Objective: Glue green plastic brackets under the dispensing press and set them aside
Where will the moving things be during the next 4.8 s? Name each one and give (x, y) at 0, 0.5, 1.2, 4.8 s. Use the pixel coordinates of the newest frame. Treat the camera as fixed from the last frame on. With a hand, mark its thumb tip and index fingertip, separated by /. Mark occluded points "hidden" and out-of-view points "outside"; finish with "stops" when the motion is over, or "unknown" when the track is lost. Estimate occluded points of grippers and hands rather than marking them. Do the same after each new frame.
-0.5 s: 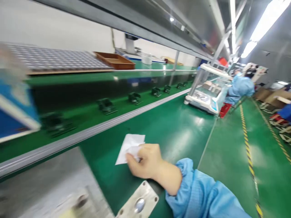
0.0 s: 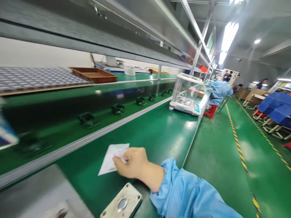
white wiping cloth: (121, 155) (129, 159) (132, 160) (91, 194)
right hand: (115, 156)/(124, 166) (121, 161)/(140, 165) (121, 166)/(136, 166) outside/(95, 198)

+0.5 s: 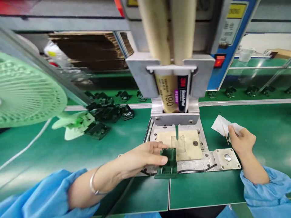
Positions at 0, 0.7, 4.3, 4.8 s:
white wiping cloth: (236, 129) (237, 131) (212, 130) (216, 133)
green plastic bracket: (167, 163) (178, 142) stops
left hand: (168, 162)/(170, 150) (176, 153)/(171, 134) unknown
right hand: (230, 125)/(241, 139) (230, 129)/(235, 137) (203, 131)/(211, 133) (207, 132)/(215, 134)

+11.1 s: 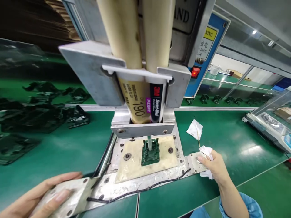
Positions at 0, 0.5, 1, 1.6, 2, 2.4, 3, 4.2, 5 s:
white wiping cloth: (206, 156) (191, 137) (190, 138) (191, 140) (192, 139) (192, 139) stops
green plastic bracket: (151, 153) (151, 153) (151, 153) (151, 153) (151, 153) (151, 153) (151, 153) (151, 153) (144, 189)
right hand: (199, 157)/(198, 153) (186, 133)/(189, 136) (185, 135)/(187, 137) (186, 136)/(193, 139) (186, 136)/(193, 139) (186, 136)/(193, 139) (186, 136)/(193, 139) (185, 137)/(192, 140) (185, 137)/(190, 139)

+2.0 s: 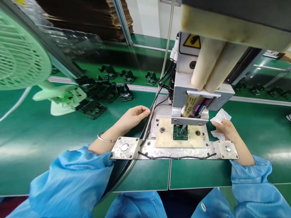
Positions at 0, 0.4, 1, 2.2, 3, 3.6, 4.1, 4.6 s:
white wiping cloth: (217, 125) (218, 126) (217, 126) (217, 127) (218, 127) (191, 190) (195, 189) (215, 206)
green plastic bracket: (181, 132) (181, 132) (181, 132) (181, 132) (179, 154) (171, 217) (177, 212) (182, 184)
left hand: (153, 111)/(149, 113) (154, 111)/(150, 114) (154, 112)/(150, 113) (150, 113)/(148, 107) (184, 138)/(183, 139) (187, 177)/(182, 200) (188, 179)/(194, 190) outside/(172, 173)
right hand: (212, 122)/(218, 126) (212, 122)/(218, 126) (212, 122)/(218, 126) (212, 122)/(218, 126) (212, 122)/(216, 125) outside/(190, 212) outside/(189, 200) (206, 195)/(206, 209)

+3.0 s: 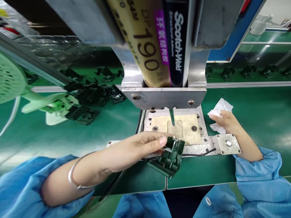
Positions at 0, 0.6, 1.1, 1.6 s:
white wiping cloth: (216, 120) (176, 203) (182, 199) (209, 214)
green plastic bracket: (169, 156) outside outside (163, 199)
left hand: (170, 139)/(176, 138) (172, 187)/(175, 206) (169, 192)/(185, 197) outside/(138, 194)

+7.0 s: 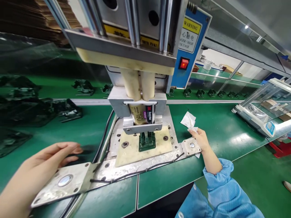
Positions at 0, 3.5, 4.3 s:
white wiping cloth: (194, 131) (197, 136) (206, 136)
green plastic bracket: (147, 141) (145, 143) (145, 185)
left hand: (82, 143)/(77, 146) (146, 151)/(141, 135) (143, 198)/(139, 167)
right hand: (189, 130)/(191, 133) (192, 133)/(192, 135) (198, 137)/(202, 143)

